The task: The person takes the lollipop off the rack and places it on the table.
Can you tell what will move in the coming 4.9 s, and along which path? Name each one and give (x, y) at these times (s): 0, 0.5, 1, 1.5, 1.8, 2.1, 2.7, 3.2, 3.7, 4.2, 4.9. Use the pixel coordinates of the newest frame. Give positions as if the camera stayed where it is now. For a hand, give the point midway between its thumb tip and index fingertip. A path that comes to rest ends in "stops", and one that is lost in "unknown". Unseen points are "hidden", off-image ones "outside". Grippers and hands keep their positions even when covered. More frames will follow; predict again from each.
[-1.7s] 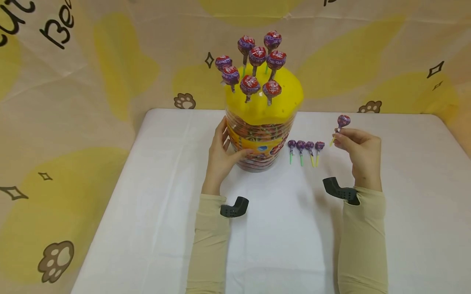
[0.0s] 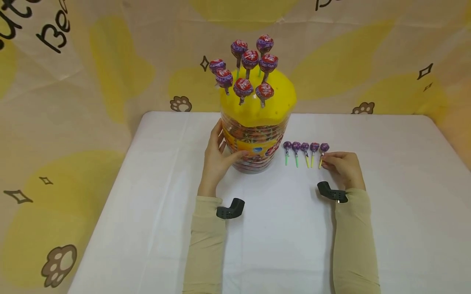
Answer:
purple and red lollipop with yellow stick: (264, 94) (264, 94) (264, 94) (264, 94) (264, 94) (264, 94) (265, 94) (268, 91) (285, 87) (303, 95) (336, 120)
right hand: (321, 158) (318, 157) (321, 157) (324, 134) (320, 125) (306, 115) (261, 104) (262, 100) (274, 97) (292, 104) (328, 129)

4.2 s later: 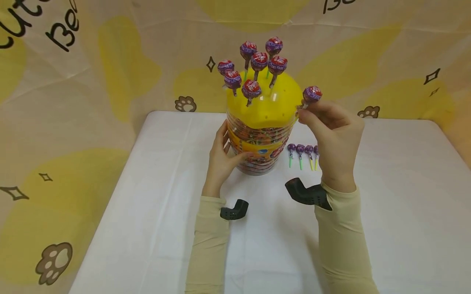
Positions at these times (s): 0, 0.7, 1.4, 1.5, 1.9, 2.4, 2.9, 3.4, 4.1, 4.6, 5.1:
purple and red lollipop with yellow stick: (311, 97) (343, 123) (346, 149) (344, 152) (342, 154) stops
right hand: (300, 106) (335, 132) (341, 156) (339, 159) (335, 160) (335, 161) (335, 162) (340, 156) (320, 109) (280, 89) (270, 85)

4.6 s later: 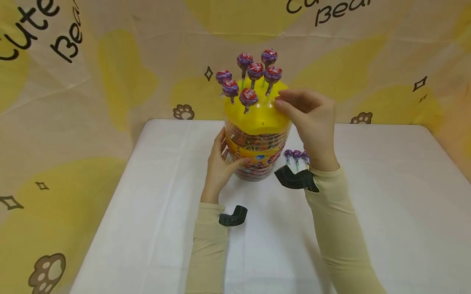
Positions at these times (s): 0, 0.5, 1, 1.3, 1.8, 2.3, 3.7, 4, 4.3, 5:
purple and red lollipop with yellow stick: (273, 77) (270, 76) (270, 74) (275, 69) (283, 68) (296, 74) (328, 109) (340, 116) (350, 122) (353, 135)
right hand: (276, 96) (266, 93) (267, 88) (270, 83) (275, 85) (285, 90) (318, 121) (328, 128) (339, 133) (345, 144)

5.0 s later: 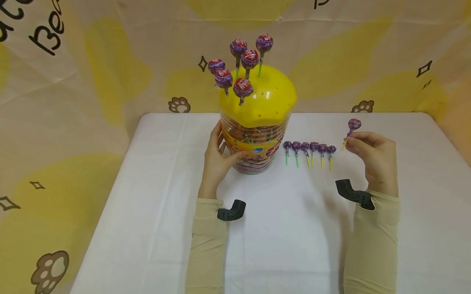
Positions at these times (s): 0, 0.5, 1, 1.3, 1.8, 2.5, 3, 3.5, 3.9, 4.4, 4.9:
purple and red lollipop with yellow stick: (354, 126) (344, 145) (343, 150) (342, 151) stops
right hand: (346, 136) (341, 154) (340, 158) (339, 159) (337, 160) (341, 159) (340, 135) (329, 104) (299, 82) (269, 64) (259, 60)

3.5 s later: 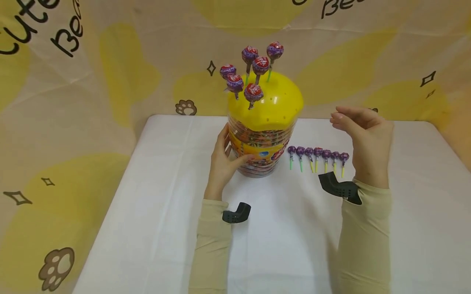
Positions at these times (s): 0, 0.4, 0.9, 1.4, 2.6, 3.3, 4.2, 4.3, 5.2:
purple and red lollipop with green stick: (274, 53) (274, 53) (274, 53) (272, 53) (310, 50) (340, 107) (314, 160) (309, 163) (296, 176)
right hand: (335, 110) (307, 88) (279, 70) (269, 67) (296, 63) (328, 119) (310, 170) (308, 174) (296, 183)

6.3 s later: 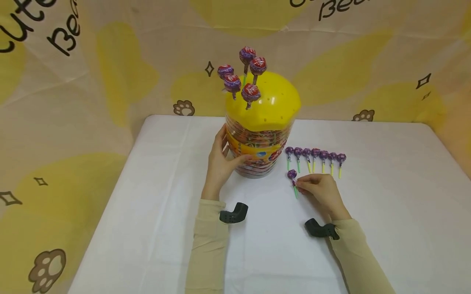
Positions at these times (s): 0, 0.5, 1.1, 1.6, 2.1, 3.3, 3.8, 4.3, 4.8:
purple and red lollipop with yellow stick: (258, 68) (258, 68) (258, 68) (258, 68) (256, 67) (269, 58) (283, 66) (293, 78) (307, 97)
right hand: (295, 182) (302, 149) (292, 112) (270, 81) (253, 77) (260, 68) (273, 77) (283, 89) (297, 105)

